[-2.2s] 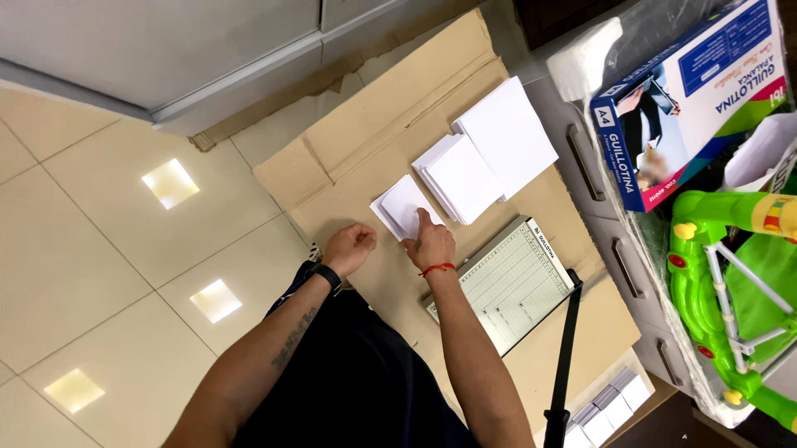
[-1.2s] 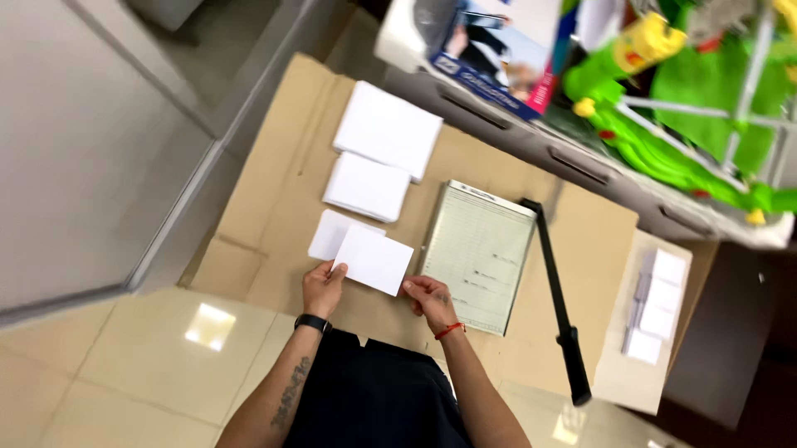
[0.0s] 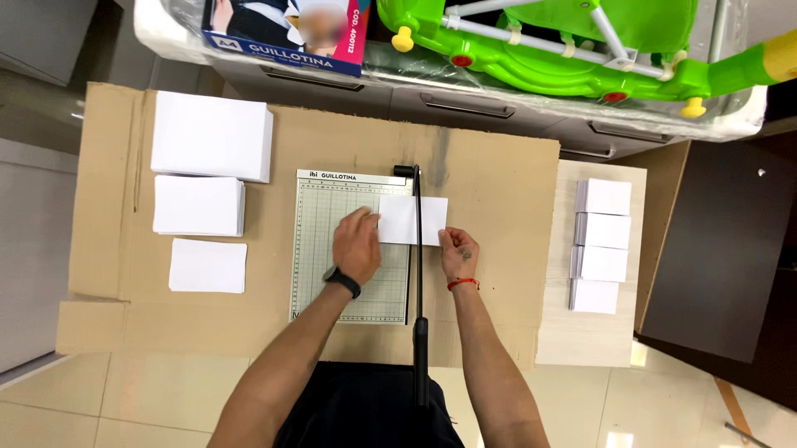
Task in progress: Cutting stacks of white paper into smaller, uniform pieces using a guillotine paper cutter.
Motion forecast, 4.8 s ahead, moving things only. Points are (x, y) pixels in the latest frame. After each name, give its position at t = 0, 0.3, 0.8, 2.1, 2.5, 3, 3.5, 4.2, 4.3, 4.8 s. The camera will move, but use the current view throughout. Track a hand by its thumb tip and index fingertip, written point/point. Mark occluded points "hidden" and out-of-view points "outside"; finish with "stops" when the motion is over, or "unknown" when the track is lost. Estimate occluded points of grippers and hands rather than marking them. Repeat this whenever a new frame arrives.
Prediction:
black guillotine blade arm: (420, 286) (420, 286) (420, 286) (424, 266) (428, 268) (426, 280) stops
white paper sheet: (412, 220) (415, 220) (417, 215) (420, 213) (423, 217) (422, 223) (439, 221) stops
left hand: (373, 229)/(377, 217) (399, 230)/(406, 212) (403, 229)/(411, 208) (411, 231)/(414, 208) (414, 233)/(417, 210) (415, 240)/(416, 220) (397, 270)/(395, 243) (307, 305)/(304, 282) (276, 311)/(273, 288) (211, 335)/(207, 319)
right hand: (441, 229)/(441, 228) (443, 230)/(444, 229) (461, 281)/(443, 288) (425, 335)/(409, 363) (445, 340)/(424, 364) (428, 248)/(425, 249) (453, 234)/(452, 239) (330, 337)/(342, 351) (292, 322)/(301, 326) (239, 292)/(226, 265)

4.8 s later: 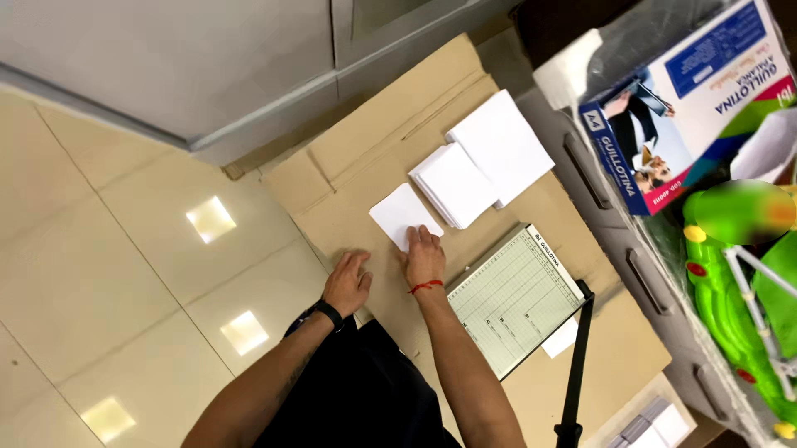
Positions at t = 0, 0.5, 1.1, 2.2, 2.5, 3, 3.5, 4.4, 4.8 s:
white paper sheet: (405, 217) (407, 215) (408, 216) (402, 217) (402, 223) (441, 266) (500, 338) (560, 333) (564, 332)
left hand: (369, 271)/(368, 254) (373, 265)/(372, 249) (383, 259)/(380, 243) (399, 219)/(390, 224) (385, 224)/(381, 229) (416, 260)/(410, 269) (482, 333)/(471, 339) (545, 326)/(556, 319) (545, 329)/(554, 319)
right hand: (400, 254)/(410, 228) (404, 250)/(415, 225) (410, 244)/(419, 219) (405, 251)/(411, 222) (413, 253)/(421, 243) (449, 310)/(446, 304) (496, 366)/(493, 368) (557, 351)/(554, 351) (564, 357)/(561, 358)

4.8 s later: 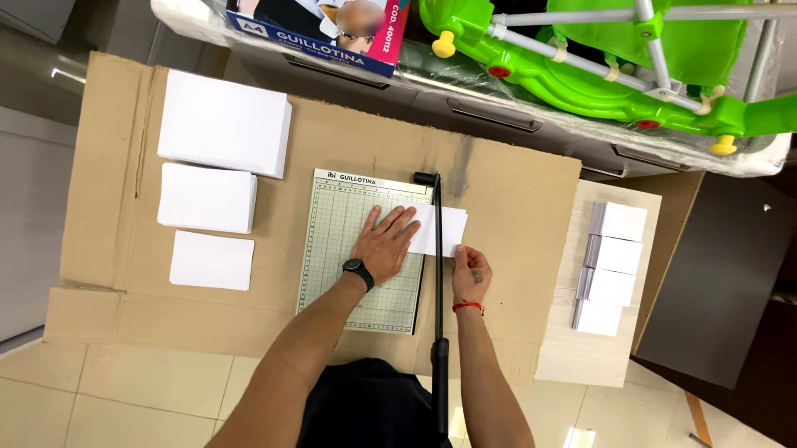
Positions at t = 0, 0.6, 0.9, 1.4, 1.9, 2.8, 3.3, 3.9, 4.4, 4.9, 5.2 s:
black guillotine blade arm: (440, 305) (441, 305) (439, 305) (435, 292) (431, 275) (438, 297) stops
white paper sheet: (431, 230) (431, 229) (430, 229) (434, 230) (434, 232) (432, 233) (448, 233) stops
left hand: (410, 242)/(419, 223) (411, 244)/(422, 221) (413, 244)/(422, 221) (417, 245)/(425, 223) (419, 247)/(426, 225) (420, 250)/(427, 227) (422, 254)/(423, 223) (401, 277)/(407, 259) (288, 364)/(277, 307) (197, 316)/(192, 303) (199, 318)/(169, 295)
right hand: (459, 247)/(460, 248) (466, 358)/(439, 353) (441, 362)/(420, 367) (430, 363)/(414, 367) (426, 349)/(409, 360) (424, 244)/(428, 243) (463, 263)/(467, 264) (377, 367)/(383, 368) (244, 376)/(224, 347) (229, 319)/(219, 288) (241, 285)/(231, 255)

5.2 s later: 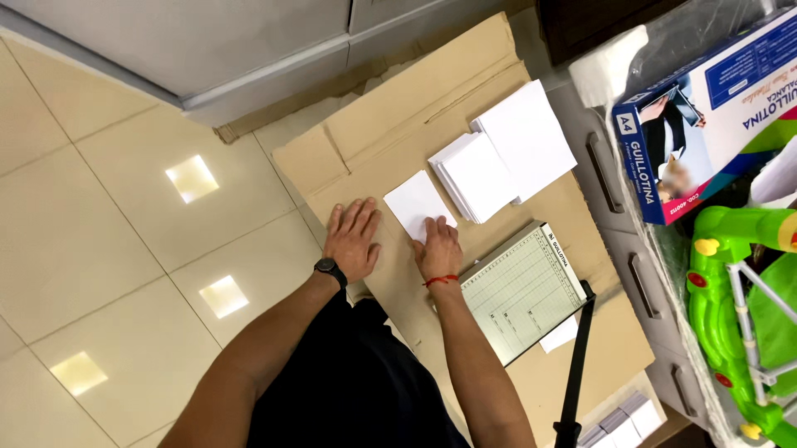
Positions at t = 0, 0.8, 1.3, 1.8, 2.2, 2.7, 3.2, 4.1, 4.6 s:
white paper sheet: (420, 207) (421, 205) (420, 206) (427, 203) (443, 232) (502, 319) (508, 329) (527, 348) (553, 330)
left hand: (379, 244)/(379, 210) (381, 244)/(381, 211) (380, 245)/(380, 211) (386, 239)/(383, 208) (416, 235)/(414, 219) (479, 299)/(480, 296) (478, 312)/(480, 302) (499, 319)/(501, 318) (547, 327)/(559, 322)
right hand: (413, 244)/(427, 218) (419, 241)/(434, 211) (415, 243)/(432, 210) (426, 234)/(431, 226) (453, 252)/(456, 256) (502, 328)/(507, 327) (499, 338)/(498, 339) (517, 363)/(513, 370) (533, 342)/(531, 345)

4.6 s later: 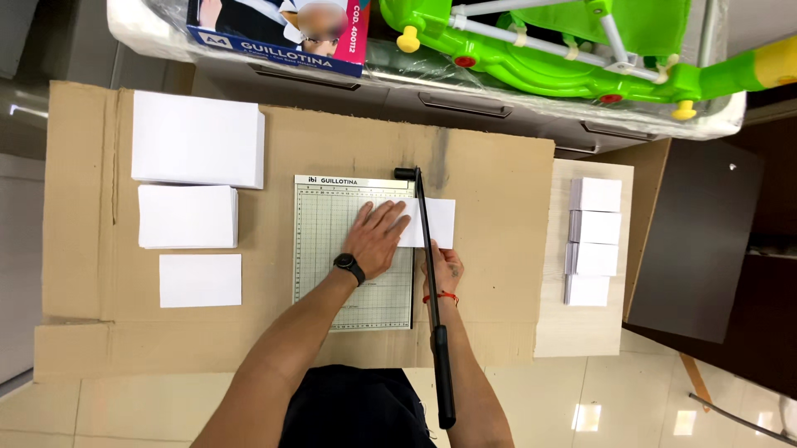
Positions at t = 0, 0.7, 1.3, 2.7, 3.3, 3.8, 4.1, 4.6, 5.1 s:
bundle of small cut white cards: hidden hidden hidden hidden (430, 230) (439, 245) (452, 349) (429, 350) (354, 293)
left hand: (398, 234)/(407, 217) (403, 237)/(409, 219) (404, 239)/(412, 218) (413, 239)/(417, 216) (425, 256)/(437, 233) (441, 261)/(452, 232) (446, 357)/(459, 332) (416, 345)/(420, 332) (331, 295)/(342, 286)
right hand: (431, 241)/(433, 245) (430, 239)/(431, 248) (471, 283)/(461, 282) (481, 343)/(440, 359) (443, 247)/(440, 247) (448, 330)/(457, 355) (445, 367)/(444, 379) (442, 360)/(437, 357) (365, 303)/(359, 289)

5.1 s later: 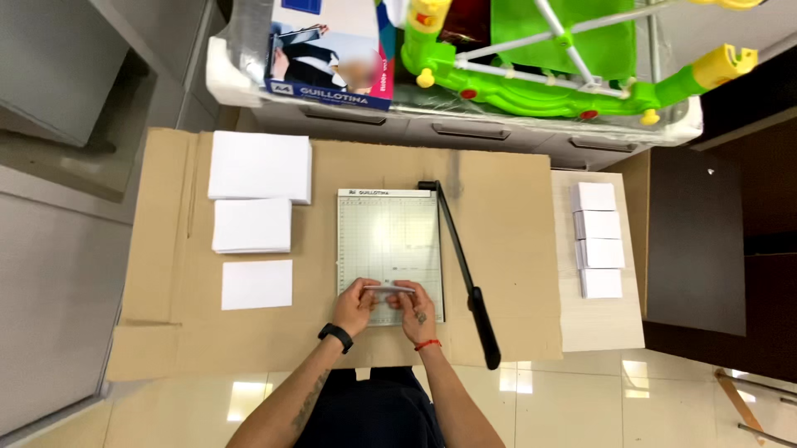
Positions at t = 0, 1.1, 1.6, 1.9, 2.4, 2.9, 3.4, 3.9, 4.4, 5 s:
bundle of small cut white cards: (389, 287) (385, 299) (389, 293) (420, 299) (588, 306) (602, 279) stops
left hand: (370, 286)/(379, 278) (374, 302)/(386, 292) (381, 302)/(380, 301) (415, 307)/(413, 307) (494, 329)/(491, 327) (504, 324)/(502, 323) (502, 330)/(495, 322) (484, 340)/(484, 321) (431, 343)/(434, 319) (203, 354)/(241, 310)
right hand: (401, 290)/(395, 278) (396, 294)/(388, 293) (401, 302)/(404, 300) (434, 309)/(433, 312) (598, 314)/(595, 319) (616, 287)/(609, 290) (620, 294)/(612, 297) (535, 332)/(528, 334) (466, 335)/(465, 345) (304, 300)/(305, 301)

